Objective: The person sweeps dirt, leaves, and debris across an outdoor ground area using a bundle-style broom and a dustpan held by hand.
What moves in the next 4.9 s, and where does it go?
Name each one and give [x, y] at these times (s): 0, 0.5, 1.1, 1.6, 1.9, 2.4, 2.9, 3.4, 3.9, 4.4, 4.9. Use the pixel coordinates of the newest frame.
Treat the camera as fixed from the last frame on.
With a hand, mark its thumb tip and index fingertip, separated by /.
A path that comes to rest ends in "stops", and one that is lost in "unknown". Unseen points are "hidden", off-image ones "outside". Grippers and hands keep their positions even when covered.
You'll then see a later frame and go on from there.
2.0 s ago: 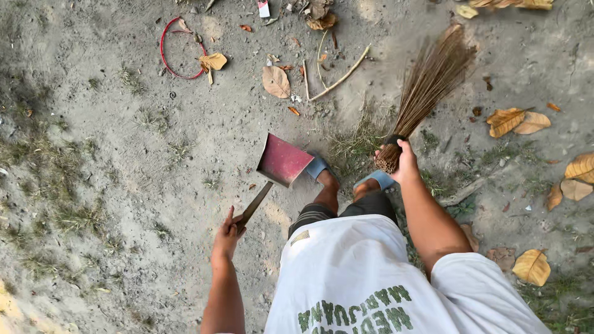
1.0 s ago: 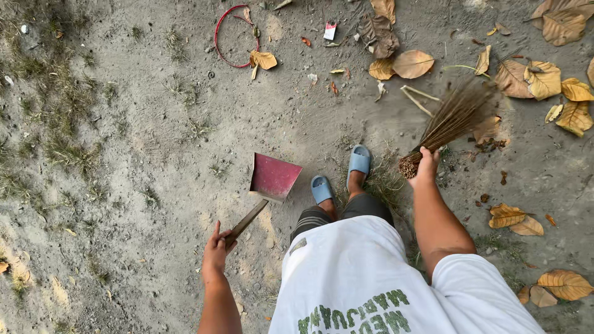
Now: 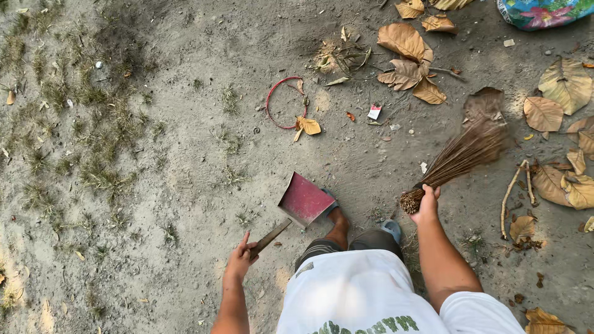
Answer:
bundled stick broom: [447, 165] [304, 153] [350, 111] [422, 108] [354, 104] [329, 80] [329, 72] [289, 67] [351, 34] outside outside
red long-handled dustpan: [303, 201] [273, 183] [274, 160] [291, 119] [293, 109] [259, 116] [221, 123] [227, 105] [244, 63] [267, 12] outside
thin red hoop: [287, 103] [287, 103] [287, 103] [287, 103] [287, 103] [287, 103] [316, 87] [423, 85] stops
red and white cigarette pack: [374, 111] [374, 111] [374, 111] [523, 132] [563, 161] stops
small yellow leaf: [309, 125] [309, 125] [360, 74] [372, 40] [372, 40] hidden hidden hidden hidden hidden hidden
large orange-brown leaf: [402, 41] [402, 41] [402, 41] [402, 41] [402, 41] [398, 31] [421, 25] [421, 25] [421, 25] [421, 25] [450, 13]
left hand: [251, 248]/[250, 229] [231, 241]/[229, 221] [226, 204]/[225, 189] [231, 171]/[230, 155] [227, 158]/[227, 143] [200, 159]/[201, 144] [175, 162]/[177, 147] [172, 141]/[175, 128] [188, 92]/[191, 79] [209, 41]/[210, 28] outside
right hand: [421, 183]/[427, 179] [318, 164]/[313, 169] [359, 127]/[350, 132] [407, 123]/[406, 123] [373, 114]/[360, 123] [334, 97]/[324, 107] [327, 83]/[326, 85] [294, 80]/[298, 79] [353, 44]/[344, 51] [336, 10]/[325, 20] outside

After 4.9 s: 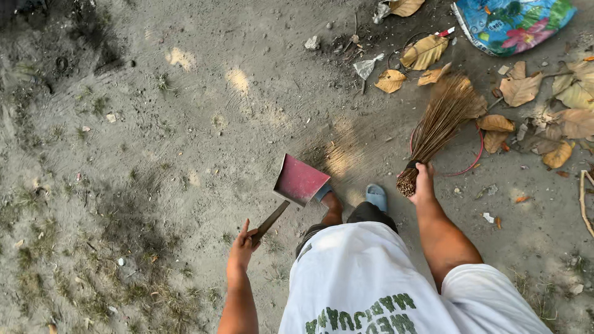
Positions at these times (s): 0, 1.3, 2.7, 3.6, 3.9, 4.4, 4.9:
bundled stick broom: [434, 134] [430, 39] [442, 103] [560, 25] outside outside outside
red long-handled dustpan: [300, 182] [323, 67] outside outside outside outside outside
thin red hoop: [446, 145] [446, 145] [446, 145] [496, 59] [512, 57] [512, 57] hidden
large orange-brown leaf: [459, 97] [445, 99] [445, 99] [562, 9] outside outside hidden
left hand: [251, 236]/[249, 216] [260, 104]/[258, 89] outside outside outside outside outside
right hand: [417, 160]/[416, 157] [432, 62]/[427, 62] [445, 83]/[434, 87] [528, 21]/[517, 27] outside outside outside

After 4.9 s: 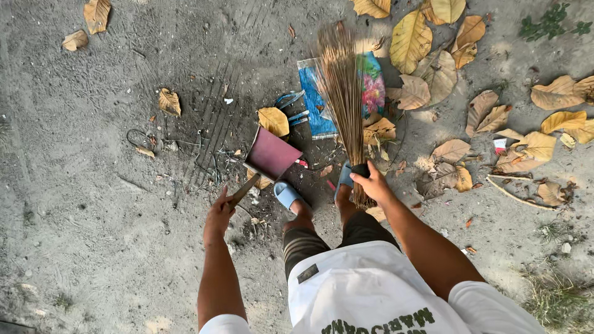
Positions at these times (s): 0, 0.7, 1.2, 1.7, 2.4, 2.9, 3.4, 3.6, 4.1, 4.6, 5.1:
bundled stick broom: [349, 116] [353, 122] [352, 187] [370, 154] [335, 86] [380, 92] [313, 68] [317, 115] [316, 111] [351, 54] [338, 82]
red long-handled dustpan: [271, 156] [292, 136] [250, 169] [215, 172] [218, 122] [234, 125] [253, 125] [252, 132] [223, 182] [240, 136] [272, 98]
blue floral bag: [340, 95] [289, 78] [283, 93] [273, 83] [273, 83] [273, 83] [273, 83] [275, 76] [266, 75] [254, 67] [227, 82]
left hand: [226, 203]/[233, 195] [232, 205]/[227, 187] [195, 249]/[183, 230] [161, 248]/[151, 235] [180, 179]/[176, 161] [206, 184]/[195, 164] [213, 197]/[203, 184] [207, 218]/[195, 205] [212, 241]/[198, 226] [224, 196]/[211, 180] [255, 154]/[246, 139]
right hand: [349, 174]/[354, 164] [391, 184]/[395, 165] [399, 221]/[391, 198] [407, 199]/[404, 166] [346, 138]/[358, 120] [402, 120]/[407, 109] [353, 112]/[356, 90] [343, 131]/[341, 108] [345, 126]/[346, 113] [373, 90]/[377, 80] [385, 99]/[383, 88]

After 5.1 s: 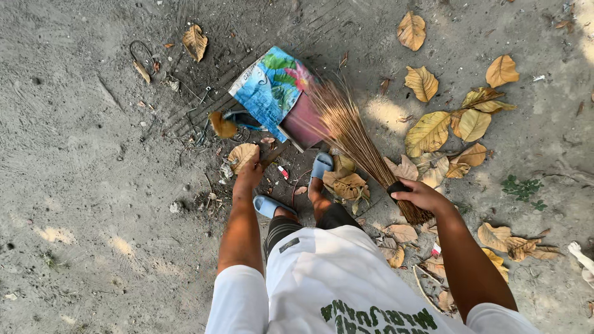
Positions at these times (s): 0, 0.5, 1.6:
bundled stick broom: [364, 150] [360, 114] [344, 94]
red long-handled dustpan: [303, 125] [268, 135] [245, 137]
blue floral bag: [274, 90] [263, 86] [253, 93]
left hand: [259, 163]/[259, 144] [234, 180]/[228, 161] [234, 179]/[220, 164]
right hand: [392, 194]/[393, 178] [373, 162]/[379, 150] [348, 132]/[365, 115]

